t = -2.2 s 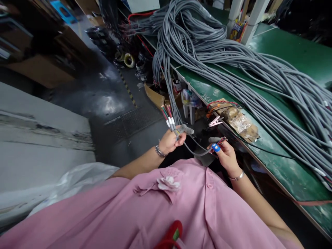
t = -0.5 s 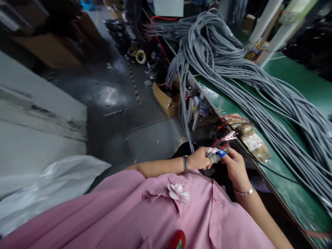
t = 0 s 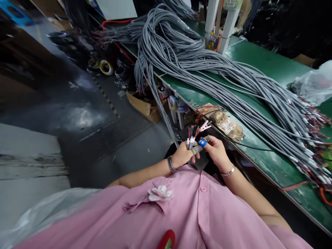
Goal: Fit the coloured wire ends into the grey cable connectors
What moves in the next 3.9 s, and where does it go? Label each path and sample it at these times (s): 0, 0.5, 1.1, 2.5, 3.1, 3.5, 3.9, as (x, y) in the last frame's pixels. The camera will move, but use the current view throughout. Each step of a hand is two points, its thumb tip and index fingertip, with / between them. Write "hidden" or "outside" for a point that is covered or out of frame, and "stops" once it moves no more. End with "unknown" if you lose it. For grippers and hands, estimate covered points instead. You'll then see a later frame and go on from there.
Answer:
bunch of grey cables with coloured wire ends: (190, 144) (182, 137) (186, 142) (189, 144) (184, 144) (181, 140) (184, 141)
left hand: (202, 147)/(199, 154) (195, 139)/(194, 143) (199, 144)/(196, 151) (200, 148)/(197, 153) (198, 145)/(196, 150) (195, 142)/(194, 146) (199, 146)/(196, 149)
right hand: (201, 142)/(202, 144) (201, 144)/(202, 147) (200, 143)/(200, 143) (198, 143)/(199, 145) (200, 143)/(200, 144) (200, 144)/(201, 145) (208, 138)/(203, 138)

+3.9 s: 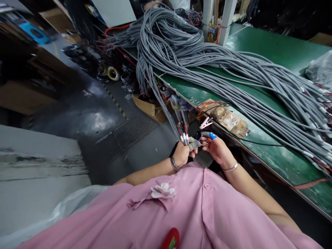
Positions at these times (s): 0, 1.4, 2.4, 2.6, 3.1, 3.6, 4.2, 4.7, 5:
bunch of grey cables with coloured wire ends: (185, 140) (185, 141) (185, 127) (186, 126) (188, 127) (183, 130) (183, 126) (185, 127) (180, 131)
left hand: (200, 144)/(198, 147) (198, 143)/(196, 148) (198, 133)/(197, 137) (198, 132)/(197, 135) (199, 134)/(198, 136) (196, 136)/(195, 140) (195, 131)/(195, 136) (196, 133)/(195, 137) (194, 135)/(193, 139)
right hand: (209, 135)/(205, 135) (201, 140)/(201, 142) (212, 122)/(204, 127) (215, 121)/(206, 126) stops

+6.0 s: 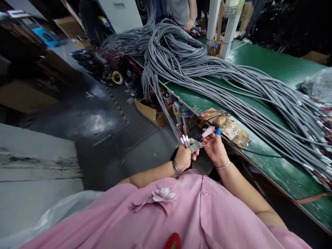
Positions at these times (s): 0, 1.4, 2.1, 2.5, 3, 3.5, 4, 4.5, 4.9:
bunch of grey cables with coloured wire ends: (186, 141) (185, 144) (189, 146) (190, 148) (184, 143) (188, 137) stops
left hand: (200, 144)/(198, 147) (199, 146)/(196, 150) (202, 150)/(199, 155) (202, 151)/(199, 157) (197, 144)/(195, 150) (202, 141)/(200, 146) (202, 144)/(200, 147) (200, 142)/(199, 146) (200, 141)/(198, 145)
right hand: (218, 129)/(208, 133) (207, 139)/(202, 143) (203, 147)/(201, 147) (201, 147)/(201, 148) (204, 142)/(202, 144) (216, 128)/(207, 132) (217, 128)/(209, 132) (215, 131)/(209, 133) (214, 127)/(208, 132)

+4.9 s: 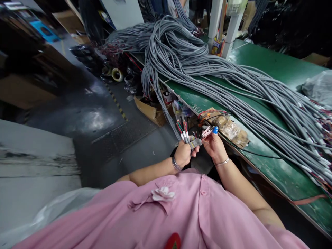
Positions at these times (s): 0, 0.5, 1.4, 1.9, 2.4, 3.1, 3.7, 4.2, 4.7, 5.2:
bunch of grey cables with coloured wire ends: (185, 138) (183, 140) (184, 143) (185, 139) (184, 136) (184, 137) (183, 141) (183, 137) (182, 139) (193, 147)
left hand: (200, 140)/(197, 144) (197, 142)/(195, 146) (198, 145)/(196, 150) (199, 142)/(197, 147) (198, 139)/(197, 143) (198, 140)/(197, 144) (197, 143)/(195, 147) (198, 139)/(195, 144) (196, 141)/(194, 145) (204, 152)/(200, 156)
right hand: (214, 127)/(207, 131) (218, 131)/(206, 135) (201, 144)/(201, 145) (213, 132)/(205, 136) (215, 131)/(208, 135) (215, 128)/(208, 131) (218, 128)/(207, 133) (214, 128)/(207, 132) (213, 131)/(204, 136) (200, 145)/(199, 147)

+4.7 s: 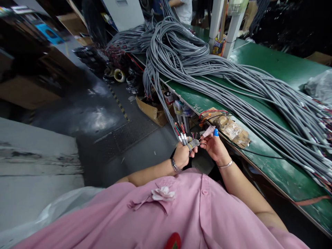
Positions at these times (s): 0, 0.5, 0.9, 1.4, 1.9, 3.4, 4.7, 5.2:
bunch of grey cables with coloured wire ends: (183, 139) (194, 147) (186, 142) (184, 143) (185, 143) (189, 136) (186, 138) (183, 138)
left hand: (197, 141)/(195, 145) (205, 152)/(201, 156) (199, 143)/(196, 149) (199, 145)/(197, 151) (198, 146)/(197, 151) (203, 140)/(202, 145) (200, 141)/(198, 145) (198, 140)/(198, 144)
right hand: (214, 131)/(205, 136) (201, 145)/(200, 147) (204, 146)/(204, 145) (201, 143)/(201, 144) (199, 142)/(199, 143) (215, 126)/(208, 133) (215, 128)/(208, 131) (215, 130)/(209, 133)

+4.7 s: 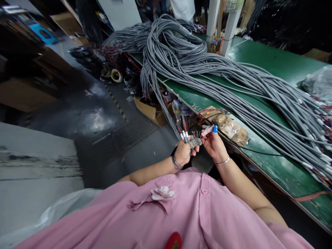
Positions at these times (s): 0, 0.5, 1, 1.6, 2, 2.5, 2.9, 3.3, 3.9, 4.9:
left hand: (199, 139)/(197, 144) (197, 139)/(197, 143) (200, 138)/(198, 142) (199, 146)/(197, 150) (198, 145)/(196, 150) (198, 144)/(196, 150) (198, 145)/(195, 150) (199, 147)/(196, 153) (201, 141)/(199, 145) (200, 142)/(197, 147)
right hand: (214, 127)/(206, 130) (213, 129)/(208, 131) (214, 126)/(207, 129) (201, 143)/(201, 144) (203, 144)/(201, 143) (201, 144)/(202, 144) (209, 138)/(209, 140) (199, 142)/(200, 144) (212, 131)/(206, 134) (219, 126)/(207, 131)

